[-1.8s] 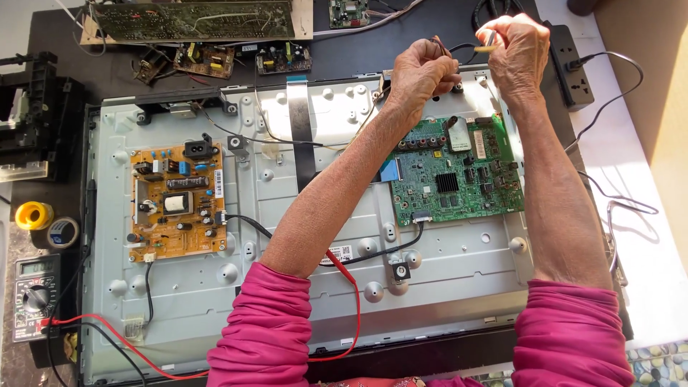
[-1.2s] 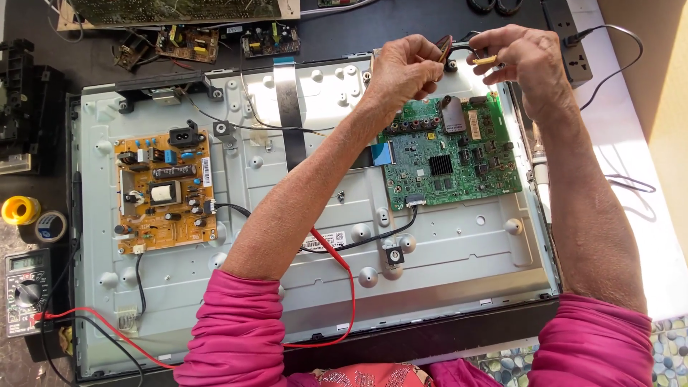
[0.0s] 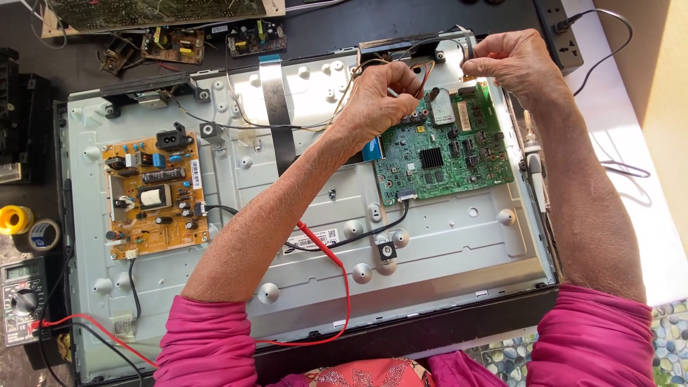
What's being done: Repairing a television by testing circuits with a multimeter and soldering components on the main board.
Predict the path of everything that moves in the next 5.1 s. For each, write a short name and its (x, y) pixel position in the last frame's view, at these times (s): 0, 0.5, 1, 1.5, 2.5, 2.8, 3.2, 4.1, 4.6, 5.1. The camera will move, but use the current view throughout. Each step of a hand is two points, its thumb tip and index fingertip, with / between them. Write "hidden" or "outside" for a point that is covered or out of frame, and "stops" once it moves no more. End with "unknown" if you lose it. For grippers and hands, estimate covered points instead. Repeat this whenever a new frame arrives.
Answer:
right hand: (460, 67)/(463, 65) (462, 71)/(466, 70) (467, 79)/(464, 74) (468, 79)/(464, 74) (467, 82)/(467, 79) (468, 81)/(473, 86) (468, 81)/(470, 84) (467, 90)/(462, 80) (465, 88)/(462, 81) (467, 86)/(469, 82)

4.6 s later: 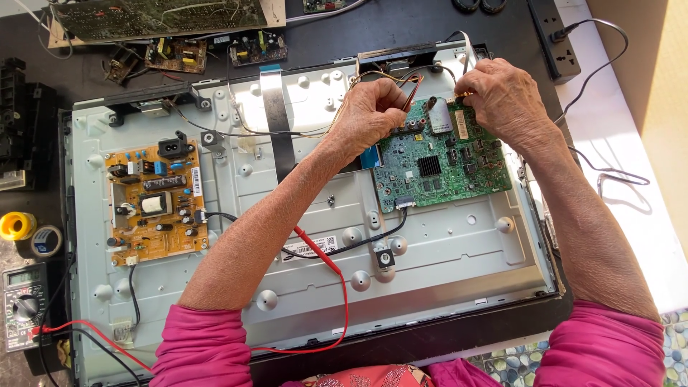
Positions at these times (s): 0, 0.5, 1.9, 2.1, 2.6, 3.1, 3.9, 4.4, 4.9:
thin multicolored speaker wires with plug: (413, 89) (412, 90) (424, 55) (434, 54) (447, 61) (448, 66) (446, 72) stops
left hand: (399, 118)/(405, 112) (399, 118)/(404, 112) (429, 75)/(426, 79) (436, 73)/(438, 73) (447, 77)/(444, 83) (440, 78)/(447, 75) (432, 85)/(441, 77) stops
right hand: (463, 99)/(460, 92) (465, 97)/(466, 93) (419, 63)/(423, 69) (425, 61)/(433, 66) (452, 69)/(446, 65) (452, 68)/(457, 66) (450, 70)/(454, 74) (446, 73)/(451, 75) (447, 76)/(450, 80)

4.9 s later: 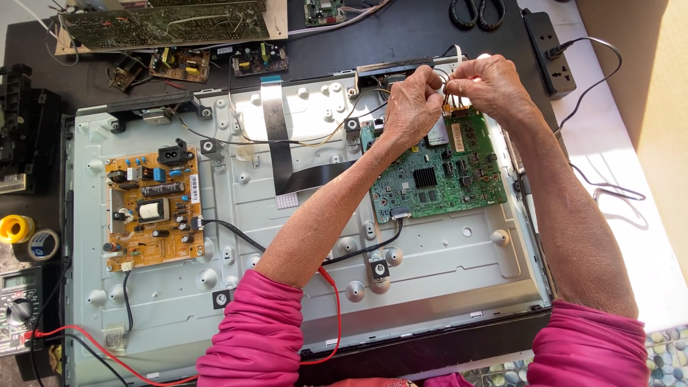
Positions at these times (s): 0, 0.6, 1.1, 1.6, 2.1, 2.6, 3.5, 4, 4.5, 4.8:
thin multicolored speaker wires with plug: (444, 85) (446, 88) (445, 91) (446, 90) (447, 90) (448, 92) (449, 91) (450, 95) stops
right hand: (446, 87)/(448, 92) (446, 101)/(448, 101) (447, 101)/(449, 104) (449, 102)/(450, 105) (449, 102)/(450, 105) (451, 100)/(452, 104) (451, 101)/(452, 103) (446, 101)/(446, 97) (448, 101)/(444, 100) (456, 111)/(451, 107)

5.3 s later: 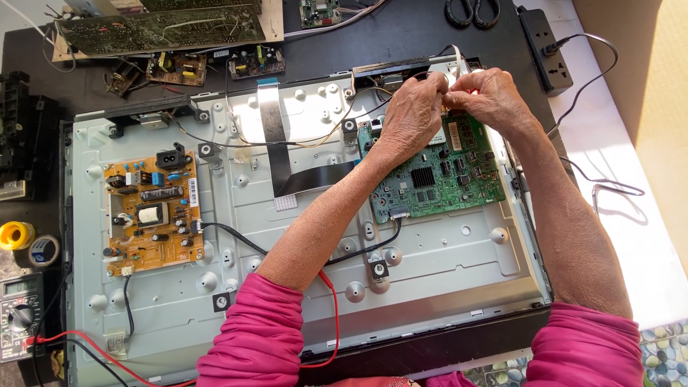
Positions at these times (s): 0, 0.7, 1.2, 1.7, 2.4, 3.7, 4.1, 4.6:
left hand: (435, 94)/(441, 93) (441, 97)/(446, 97) (439, 94)/(442, 90) (440, 95)/(445, 94) (438, 93)/(443, 87) (250, 280)/(251, 268) (206, 261)/(211, 254) (189, 266)/(194, 261)
right hand: (442, 98)/(446, 102) (438, 100)/(441, 97) (446, 113)/(450, 103) (447, 113)/(449, 103) (459, 104)/(455, 98) (521, 243)/(526, 240) (513, 235)/(518, 234) (512, 235)/(518, 235)

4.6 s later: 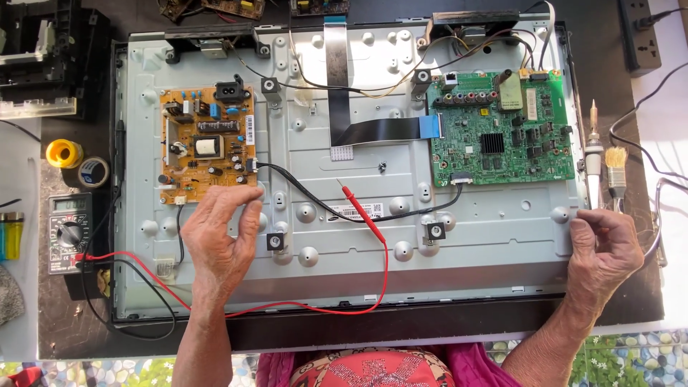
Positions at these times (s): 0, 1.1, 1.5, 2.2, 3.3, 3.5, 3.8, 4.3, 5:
left hand: (255, 198)/(259, 193) (232, 187)/(238, 183) (246, 235)/(243, 225) (317, 290)/(315, 276) (318, 295)/(318, 284) (315, 294)/(316, 284) (314, 293)/(315, 282) (315, 293)/(316, 282) (309, 296)/(312, 285)
right hand: (576, 213)/(583, 214) (580, 213)/(585, 214) (582, 215)/(586, 215) (581, 212)/(587, 213) (373, 100)/(366, 63) (335, 77)/(340, 50) (330, 71)/(339, 48) (337, 70)/(336, 42) (519, 216)/(533, 260)

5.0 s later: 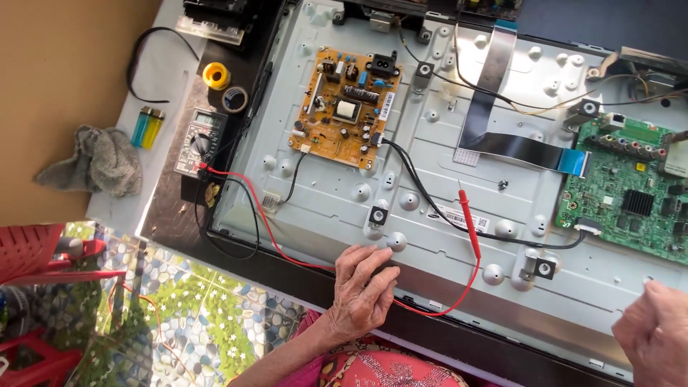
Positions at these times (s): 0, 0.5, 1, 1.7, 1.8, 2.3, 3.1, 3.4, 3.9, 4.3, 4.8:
left hand: (392, 278)/(397, 269) (390, 275)/(395, 268) (402, 298)/(410, 287) (472, 288)/(489, 279) (472, 282)/(487, 274) (466, 281)/(479, 278) (469, 288)/(477, 278) (470, 288)/(479, 280) (464, 282)/(475, 279) stops
right hand: (655, 287)/(657, 340) (679, 274)/(676, 276) outside outside outside outside outside outside outside outside outside

